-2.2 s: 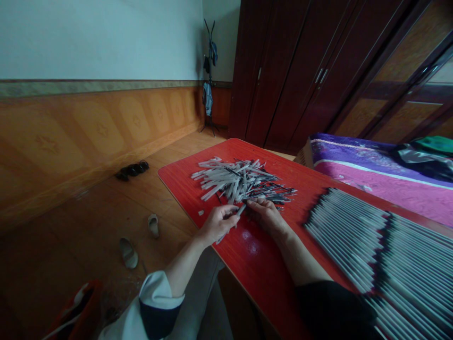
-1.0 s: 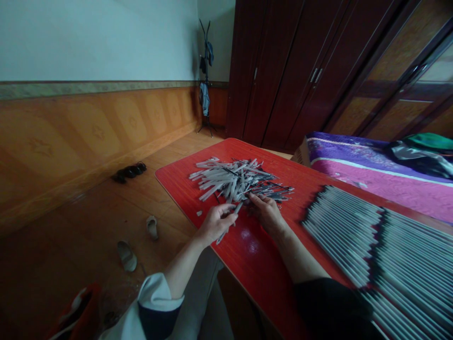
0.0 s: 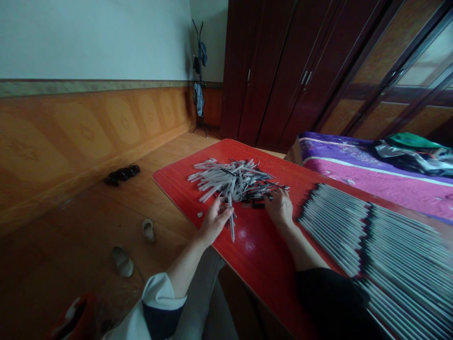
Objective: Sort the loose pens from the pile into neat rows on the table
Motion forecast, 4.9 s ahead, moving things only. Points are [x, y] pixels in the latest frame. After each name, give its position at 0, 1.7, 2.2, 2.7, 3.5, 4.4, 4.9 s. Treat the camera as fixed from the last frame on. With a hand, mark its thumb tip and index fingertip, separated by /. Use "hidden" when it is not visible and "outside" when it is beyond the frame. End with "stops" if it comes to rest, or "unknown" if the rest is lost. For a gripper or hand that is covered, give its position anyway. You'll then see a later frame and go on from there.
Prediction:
grey pen: [231, 219] [227, 219] [224, 215] [226, 213] [231, 215] [278, 225] [315, 245]
left hand: [234, 208]/[231, 203] [232, 207]/[231, 203] [228, 204]/[227, 199] [221, 201]/[217, 195] [228, 205]/[226, 201] stops

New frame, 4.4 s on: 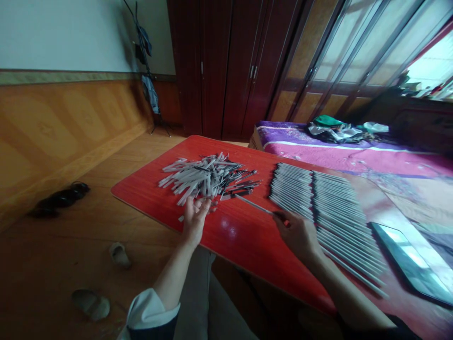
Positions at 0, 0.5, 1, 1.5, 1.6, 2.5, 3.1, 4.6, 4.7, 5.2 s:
grey pen: [256, 206] [284, 213] [283, 213] [287, 215] stops
left hand: [210, 200]/[204, 194] [210, 201]/[204, 194] [210, 200]/[204, 196] [208, 200]/[207, 196] [209, 199]/[207, 196] [209, 199]/[207, 196] [208, 200]/[205, 194] [192, 197]/[189, 197] [190, 197]/[186, 197] [195, 198]/[190, 196]
right hand: [276, 216]/[273, 216] [297, 223]/[298, 223] [280, 212]/[278, 211] [227, 184]/[227, 186] [229, 178]/[228, 179] [224, 175]/[224, 177] [222, 194]/[221, 198] [215, 203]/[212, 207] [214, 205]/[212, 212] [214, 207]/[209, 209]

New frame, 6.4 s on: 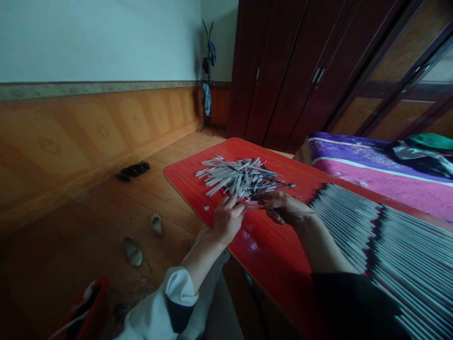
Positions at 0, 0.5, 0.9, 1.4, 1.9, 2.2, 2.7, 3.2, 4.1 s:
grey pen: [248, 204] [235, 194] [235, 203] [237, 209] [237, 210] [238, 209] [242, 208] stops
left hand: [245, 208]/[248, 206] [239, 199]/[240, 200] [238, 196]/[240, 198] [243, 202]/[243, 202] [244, 203]/[244, 203] [245, 204]/[245, 204] [248, 208]/[250, 207] [248, 209]/[250, 209] [248, 210]/[250, 213]
right hand: [265, 204]/[254, 200] [265, 189]/[264, 189] [272, 193]/[269, 192] [263, 198]/[266, 201] [261, 198]/[262, 198] [264, 192]/[263, 191] [259, 191]/[258, 192] [260, 193]/[257, 191] [258, 195]/[257, 192]

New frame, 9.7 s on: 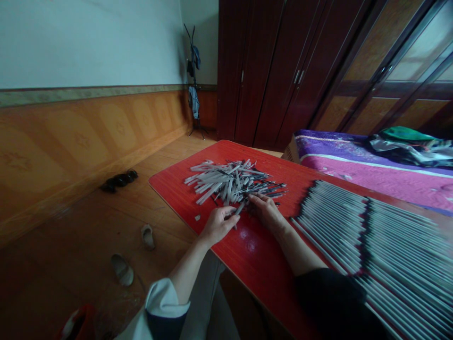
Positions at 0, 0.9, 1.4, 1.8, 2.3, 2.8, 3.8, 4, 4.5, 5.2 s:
grey pen: [236, 215] [236, 215] [236, 216] [228, 216] [228, 215] [213, 202] [217, 204] [218, 204] [222, 206] [225, 207]
left hand: [240, 216]/[242, 218] [240, 216]/[242, 218] [240, 216]/[242, 218] [233, 205]/[233, 206] [232, 205]/[231, 204] [212, 197]/[210, 197] [215, 198]/[213, 196] [217, 198]/[216, 197] [220, 198]/[219, 201] [224, 201]/[223, 202]
right hand: [248, 196]/[247, 200] [248, 196]/[247, 202] [247, 197]/[247, 203] [253, 200]/[253, 203] [249, 203]/[247, 201] [236, 208]/[235, 209] [234, 210]/[232, 212] [233, 210]/[232, 211] [235, 212]/[232, 212] [236, 214]/[235, 217]

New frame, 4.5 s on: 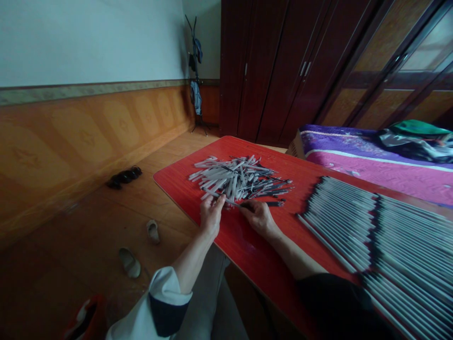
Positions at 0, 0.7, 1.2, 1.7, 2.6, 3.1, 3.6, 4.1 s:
grey pen: [228, 202] [231, 203] [302, 238] [321, 240] [328, 250] stops
grey pen: hidden hidden hidden hidden hidden hidden [233, 196] [232, 211]
left hand: [225, 194]/[224, 198] [229, 198]/[228, 198] [241, 207]/[237, 196] [238, 205]/[237, 198] [227, 196]/[228, 201] [227, 196]/[229, 199] [228, 196]/[231, 196] [235, 202]/[236, 193]
right hand: [241, 208]/[237, 209] [242, 210]/[240, 214] [318, 253]/[317, 262] [336, 254]/[337, 258] [242, 190]/[244, 192] [232, 183]/[237, 182] [236, 185]/[236, 195] [248, 200]/[247, 202]

